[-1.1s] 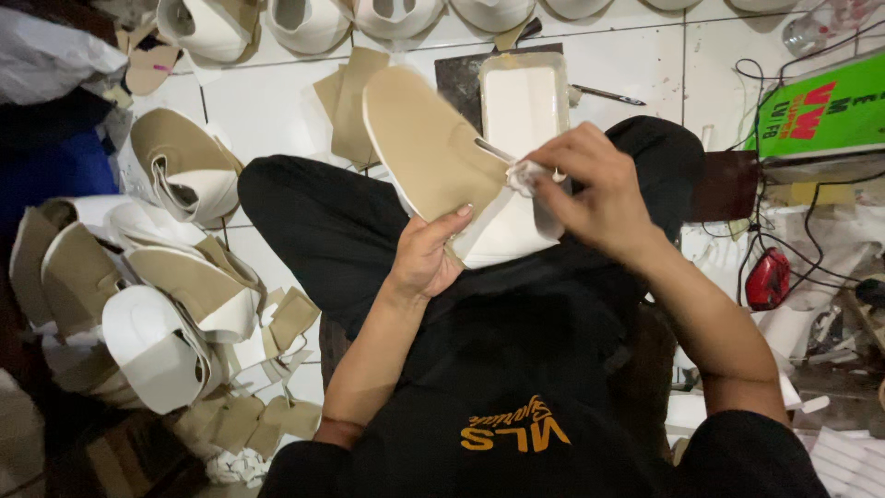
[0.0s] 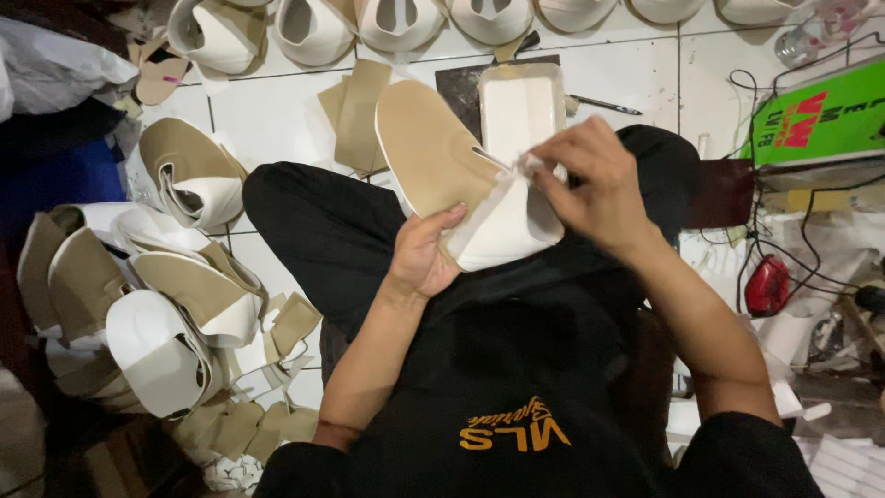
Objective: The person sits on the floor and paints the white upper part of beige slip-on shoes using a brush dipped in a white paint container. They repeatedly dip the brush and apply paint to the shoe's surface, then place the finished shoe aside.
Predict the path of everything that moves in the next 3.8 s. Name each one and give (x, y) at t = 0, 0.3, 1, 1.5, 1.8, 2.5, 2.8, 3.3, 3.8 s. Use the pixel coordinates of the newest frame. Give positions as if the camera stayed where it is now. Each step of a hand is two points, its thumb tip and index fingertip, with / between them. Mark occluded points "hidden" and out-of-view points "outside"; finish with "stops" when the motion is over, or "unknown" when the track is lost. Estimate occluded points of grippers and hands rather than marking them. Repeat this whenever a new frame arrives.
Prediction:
beige and white shoe upper: (463, 183) (414, 168) (415, 173) (476, 172) (476, 180) (439, 156) (440, 163) (445, 168) (451, 166)
small paint-covered brush: (528, 165) (543, 102) (529, 178) (518, 194) (466, 171) (489, 209) (496, 196) (522, 182) (541, 165)
left hand: (459, 215)/(465, 185) (410, 201)/(420, 169) (428, 211)/(415, 162) (472, 234)/(489, 199) (472, 239)/(492, 207) (464, 205)/(454, 154) (482, 226)/(467, 170) (473, 256)/(471, 191) (492, 272)/(498, 203)
right hand: (532, 168)/(532, 161) (551, 114)/(541, 100) (535, 185)/(538, 172) (529, 194)/(518, 188) (478, 172)/(469, 175) (512, 208)/(498, 202) (505, 200)/(504, 186) (526, 187)/(517, 182) (553, 169)/(543, 165)

